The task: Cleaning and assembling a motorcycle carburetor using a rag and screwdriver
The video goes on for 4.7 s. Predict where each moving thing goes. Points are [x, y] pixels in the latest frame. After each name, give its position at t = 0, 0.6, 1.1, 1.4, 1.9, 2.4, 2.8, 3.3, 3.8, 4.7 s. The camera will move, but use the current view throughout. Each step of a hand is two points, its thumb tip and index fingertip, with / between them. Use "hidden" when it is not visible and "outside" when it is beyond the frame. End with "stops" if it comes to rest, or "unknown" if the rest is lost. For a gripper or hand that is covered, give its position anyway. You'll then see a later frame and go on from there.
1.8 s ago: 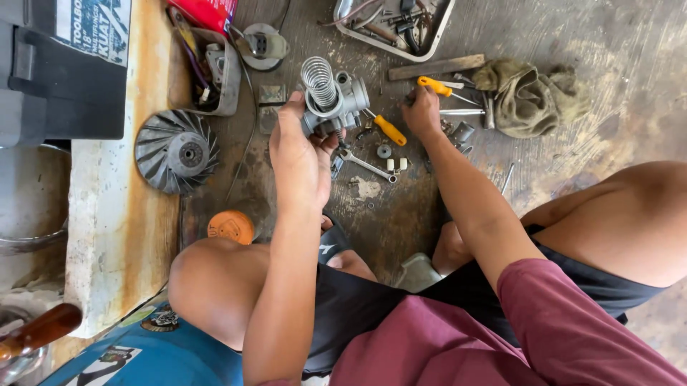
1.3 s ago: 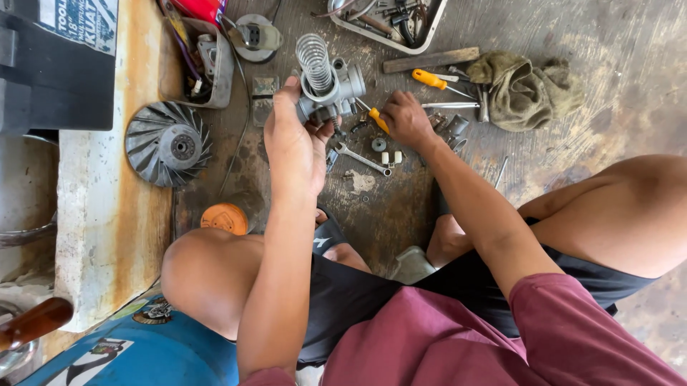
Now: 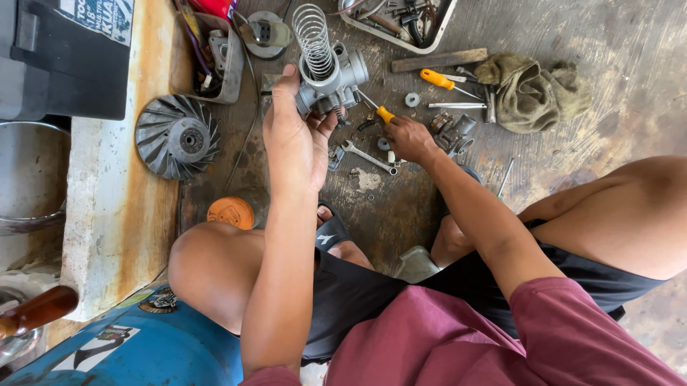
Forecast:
grey metal carburetor body: [331, 84] [334, 87] [332, 87] [319, 87] [304, 64] [376, 72] [414, 81] [426, 79] [417, 79] [442, 84]
long silver coil spring: [312, 39] [315, 44] [316, 41] [298, 40] [298, 8] [356, 7] [420, 25] [430, 1] outside outside
silver throttle slide without needle: hidden hidden hidden hidden [416, 81] [495, 94] [525, 86] [545, 63] [542, 45] hidden
left hand: [286, 76]/[312, 74] [289, 79]/[318, 78] [287, 77]/[314, 74] [274, 66]/[292, 81] [274, 61]/[270, 64] [341, 70]/[349, 70] [380, 82]/[381, 60] [399, 86]/[406, 55] [388, 91]/[394, 53] [397, 74]/[414, 84]
right hand: [391, 138]/[388, 128] [374, 145]/[369, 139] [363, 134]/[365, 121] [344, 127]/[346, 116] [434, 79]/[409, 44] [509, 110]/[482, 70] [575, 106]/[505, 63] [639, 9]/[519, 40] [616, 19]/outside [484, 22]/outside

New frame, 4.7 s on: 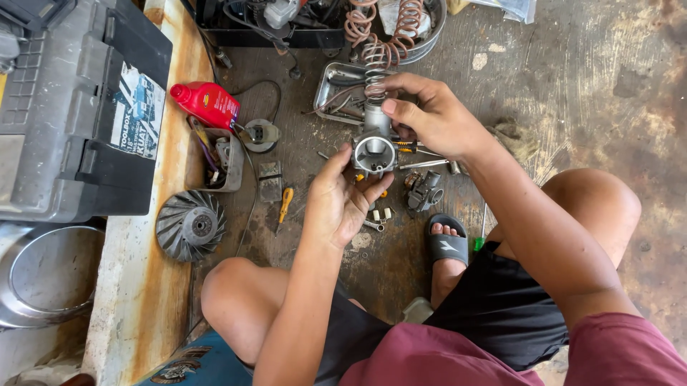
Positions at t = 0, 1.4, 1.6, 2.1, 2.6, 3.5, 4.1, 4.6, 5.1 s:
grey metal carburetor body: [375, 145] [367, 129] [368, 128] [369, 128] [377, 130] [374, 131] [378, 134] stops
long silver coil spring: [375, 73] [391, 156] [392, 159] [393, 169] [504, 84] [474, 91] [469, 107] [473, 113] [472, 113]
silver throttle slide without needle: hidden [422, 144] [424, 143] [426, 146] hidden hidden [442, 139] [443, 149] [442, 148]
left hand: [341, 143]/[359, 148] [362, 153]/[379, 162] [360, 156]/[373, 154] [355, 158]/[366, 150] [358, 155]/[370, 151] [358, 158]/[371, 153] [361, 161]/[373, 153] [361, 166]/[370, 148] [361, 167]/[369, 146]
right hand: [388, 103]/[375, 89] [371, 160]/[383, 132] [375, 166]/[386, 130] [372, 166]/[387, 133] [497, 94]/[479, 75] [503, 92]/[456, 94] [497, 103]/[452, 115] [506, 109]/[458, 121] [504, 109]/[456, 121]

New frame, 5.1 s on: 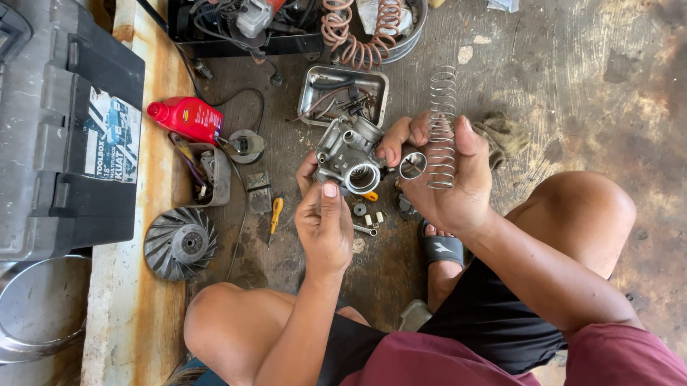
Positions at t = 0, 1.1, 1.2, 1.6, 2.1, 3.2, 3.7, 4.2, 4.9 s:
grey metal carburetor body: [350, 155] [351, 156] [352, 155] [351, 155] [349, 160] [331, 164] [332, 166] [310, 181] [356, 257]
long silver coil spring: [441, 128] [444, 128] [444, 128] [442, 129] [429, 133] [377, 177] [386, 170] [436, 120] [405, 160]
silver throttle slide with needle: hidden hidden hidden hidden hidden hidden hidden [387, 159] [378, 196]
left hand: [334, 187]/[339, 165] [336, 189]/[342, 157] [336, 190]/[341, 157] [336, 191]/[340, 158] [331, 189]/[336, 164] [334, 175]/[334, 178] [337, 173]/[331, 181] [292, 173]/[299, 169] [369, 215]/[377, 198]
right hand: [474, 123]/[426, 137] [477, 124]/[429, 142] [479, 125]/[430, 142] [476, 125]/[429, 140] [440, 140]/[416, 142] [357, 184]/[370, 179] [365, 174]/[370, 170] [404, 158]/[400, 152] [396, 193]/[387, 192]

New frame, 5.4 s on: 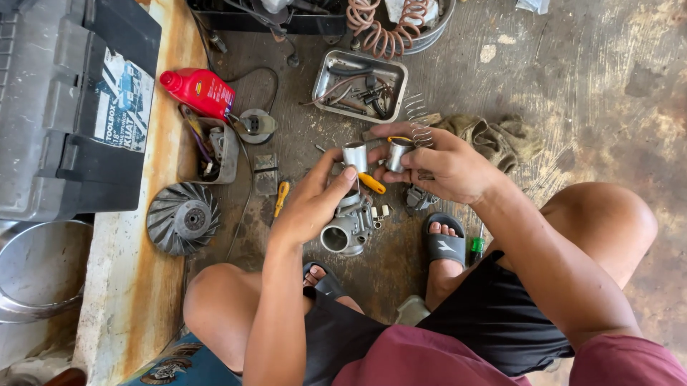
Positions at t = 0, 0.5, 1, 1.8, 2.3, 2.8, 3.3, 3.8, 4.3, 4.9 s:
grey metal carburetor body: [348, 227] [344, 238] [346, 243] [364, 241] [362, 245] [356, 231] [359, 233] [362, 236] [347, 228] [358, 230]
long silver coil spring: [419, 127] [427, 132] [434, 131] [438, 140] [416, 159] [441, 149] [429, 155] [438, 136] [432, 116] [432, 119]
silver throttle slide without needle: [399, 154] [393, 159] [402, 164] [411, 158] [396, 171] [416, 155] [405, 171] [412, 152] [417, 135] [407, 143]
silver throttle slide with needle: [355, 158] [358, 168] [359, 171] [378, 172] [366, 177] [352, 175] [360, 178] [382, 152] [394, 161] [359, 157]
left hand: [354, 177]/[359, 163] [354, 187]/[367, 175] [348, 186]/[371, 167] [374, 197]/[374, 159] [372, 195]/[363, 162] [357, 183]/[348, 150] [365, 186]/[353, 154] [381, 194]/[361, 153] [355, 182]/[350, 142] [358, 183]/[347, 152]
right hand: [407, 162]/[377, 132] [406, 156]/[384, 142] [419, 150]/[404, 142] [395, 184]/[397, 145] [387, 190]/[387, 159] [404, 174]/[394, 140] [392, 183]/[400, 156] [385, 167]/[416, 135] [410, 151]/[416, 132] [411, 141]/[403, 133]

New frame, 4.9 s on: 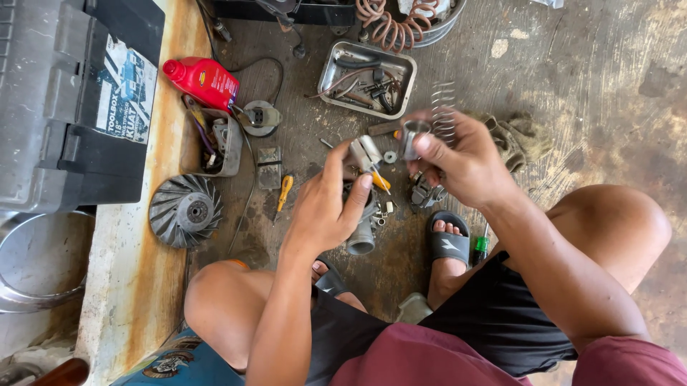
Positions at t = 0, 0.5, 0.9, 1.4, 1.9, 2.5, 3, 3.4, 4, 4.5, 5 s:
grey metal carburetor body: [362, 227] [358, 223] [365, 228] [370, 233] [373, 234] [374, 235] [373, 236] [373, 236] [375, 235] [366, 228] [366, 221]
long silver coil spring: [442, 116] [435, 115] [428, 137] [428, 138] [429, 137] [431, 139] [430, 139] [429, 139] [433, 136] [442, 114] [458, 107]
silver throttle slide without needle: [415, 139] [412, 146] [409, 156] [409, 165] [411, 168] [412, 168] [412, 167] [411, 167] [413, 164] [411, 140] [430, 132]
silver throttle slide with needle: [365, 152] [362, 159] [370, 164] [378, 171] [381, 173] [383, 173] [383, 174] [383, 174] [383, 170] [361, 152] [357, 149]
left hand: [364, 180]/[353, 147] [352, 174]/[366, 159] [360, 177]/[375, 161] [373, 188]/[387, 164] [377, 192]/[390, 168] [378, 194]/[387, 173] [381, 195]/[384, 175] [381, 195]/[385, 175] [379, 190]/[388, 167] [359, 177]/[361, 140] [354, 173]/[357, 136]
right hand: [420, 137]/[411, 129] [427, 115]/[410, 135] [418, 117]/[409, 147] [419, 128]/[405, 159] [419, 131]/[404, 164] [420, 129]/[406, 164] [418, 130]/[406, 160] [416, 132]/[406, 161] [420, 127]/[408, 158] [424, 117]/[415, 125] [437, 127]/[415, 115]

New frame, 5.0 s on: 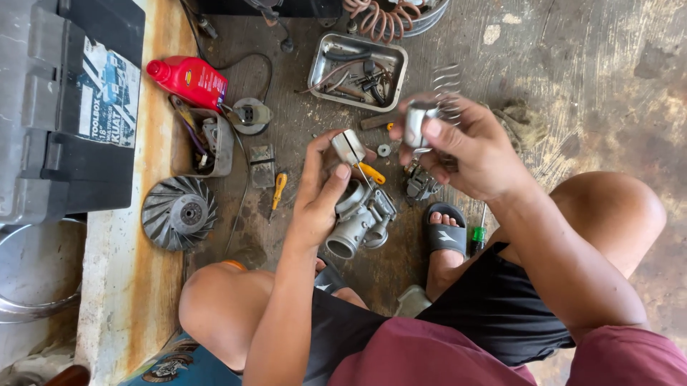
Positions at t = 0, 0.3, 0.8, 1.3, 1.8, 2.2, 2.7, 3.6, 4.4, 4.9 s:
grey metal carburetor body: [360, 220] [371, 216] [374, 228] [374, 213] [372, 212] [372, 212] [371, 212] [371, 213] [373, 216] [339, 223]
long silver coil spring: [447, 100] [416, 121] [412, 116] [428, 151] [422, 146] [419, 150] [420, 152] [421, 154] [416, 140] [458, 97]
silver throttle slide without needle: [420, 127] [395, 135] [399, 135] [409, 170] [402, 165] [400, 164] [399, 164] [400, 164] [394, 152] [435, 116]
silver throttle slide with needle: [348, 147] [359, 150] [372, 155] [379, 175] [377, 173] [374, 173] [371, 174] [373, 174] [363, 153] [401, 128]
left hand: [346, 172]/[347, 134] [362, 168]/[348, 128] [385, 182]/[356, 144] [377, 184]/[370, 149] [371, 181]/[370, 156] [370, 180]/[368, 157] [367, 181]/[365, 157] [364, 183]/[369, 164] [367, 170]/[354, 138] [341, 176]/[334, 133]
right hand: [426, 121]/[404, 110] [389, 149]/[392, 136] [386, 152]/[392, 133] [391, 185]/[402, 158] [387, 180]/[393, 153] [387, 181]/[384, 153] [388, 181]/[383, 155] [389, 180]/[381, 159] [368, 175]/[379, 146] [410, 125]/[417, 102]

